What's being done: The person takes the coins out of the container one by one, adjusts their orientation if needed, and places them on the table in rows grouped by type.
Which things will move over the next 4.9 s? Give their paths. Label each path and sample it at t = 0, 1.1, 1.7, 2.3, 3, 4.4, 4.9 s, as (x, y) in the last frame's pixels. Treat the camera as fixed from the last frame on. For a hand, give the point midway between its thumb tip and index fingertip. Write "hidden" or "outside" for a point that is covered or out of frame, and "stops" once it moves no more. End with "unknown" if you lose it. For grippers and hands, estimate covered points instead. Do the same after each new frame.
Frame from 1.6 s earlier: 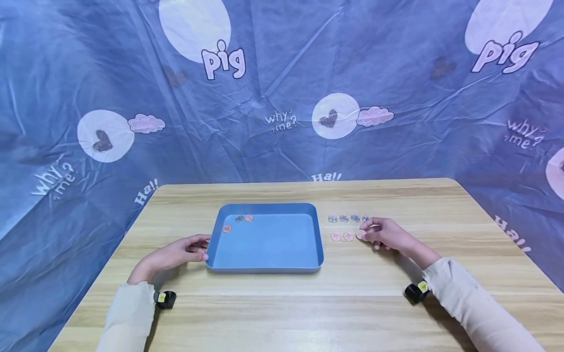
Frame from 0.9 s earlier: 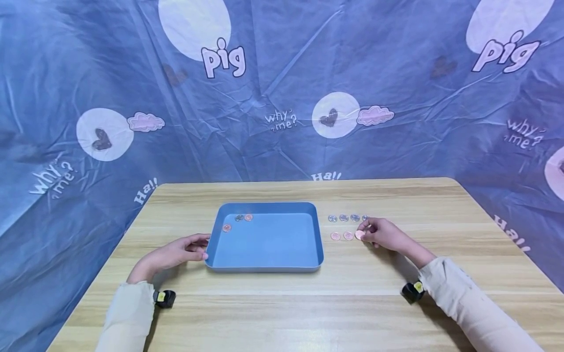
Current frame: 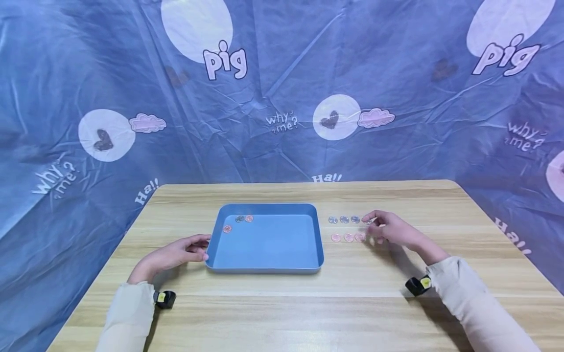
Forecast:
right hand: (372, 228) (317, 178) (273, 189) (260, 212) (256, 218) (255, 221) (253, 224)

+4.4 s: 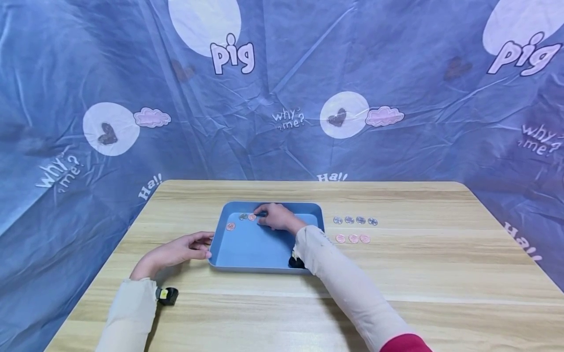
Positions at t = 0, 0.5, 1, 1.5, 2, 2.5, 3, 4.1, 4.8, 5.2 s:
pink coin: (252, 217) (251, 221) (251, 221) (251, 223) (253, 224) (256, 224) (256, 210) (327, 207) (374, 222) (380, 235)
right hand: (259, 220) (257, 223) (255, 223) (253, 224) (257, 227) (259, 225) (261, 211) (333, 208) (382, 224) (386, 238)

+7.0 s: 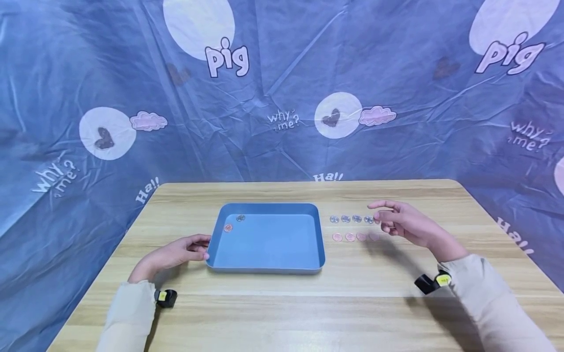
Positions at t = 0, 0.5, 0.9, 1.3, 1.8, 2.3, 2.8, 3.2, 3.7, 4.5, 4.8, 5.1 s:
right hand: (378, 215) (344, 205) (311, 201) (279, 208) (252, 206) (238, 212) (231, 224) (231, 231) (231, 231) (232, 232) (233, 236) (234, 228)

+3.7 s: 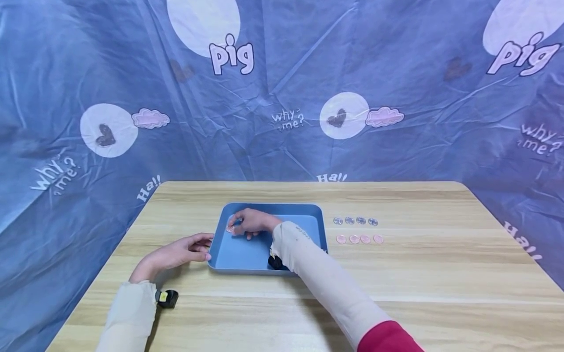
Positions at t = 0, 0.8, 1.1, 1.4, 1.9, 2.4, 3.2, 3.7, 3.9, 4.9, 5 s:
pink coin: (230, 229) (230, 228) (231, 229) (231, 228) (231, 229) (230, 230) (233, 231) (237, 220) (242, 215) (315, 210) (325, 211)
right hand: (233, 231) (234, 233) (235, 236) (236, 229) (235, 231) (231, 232) (236, 233) (240, 222) (246, 216) (321, 211) (332, 213)

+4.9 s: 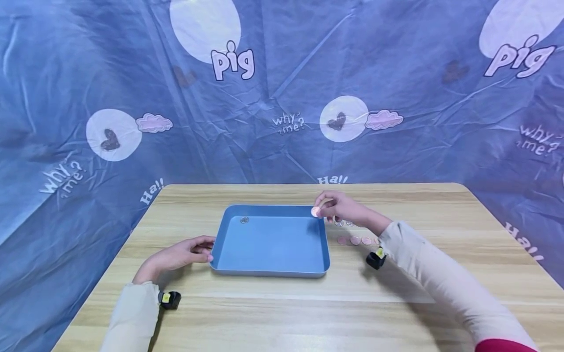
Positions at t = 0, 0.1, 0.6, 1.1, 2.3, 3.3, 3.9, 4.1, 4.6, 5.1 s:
pink coin: (316, 211) (325, 212) (379, 211) (394, 231) (392, 239) stops
right hand: (322, 213) (332, 214) (385, 213) (402, 235) (399, 242) (387, 219) (328, 210) (309, 207) (266, 210) (253, 217)

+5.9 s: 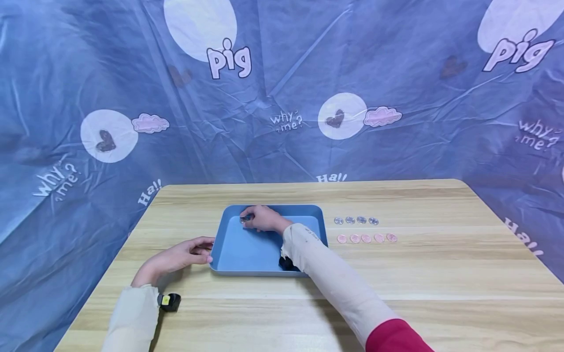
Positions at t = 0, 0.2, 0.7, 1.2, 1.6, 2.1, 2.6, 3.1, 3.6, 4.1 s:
blue-gray patterned coin: (243, 220) (243, 220) (245, 225) (248, 231) (249, 232) (250, 226) (281, 215) (345, 198) (385, 206) (391, 217)
right hand: (244, 223) (246, 224) (248, 227) (251, 235) (252, 235) (254, 228) (283, 215) (350, 200) (392, 208) (398, 220)

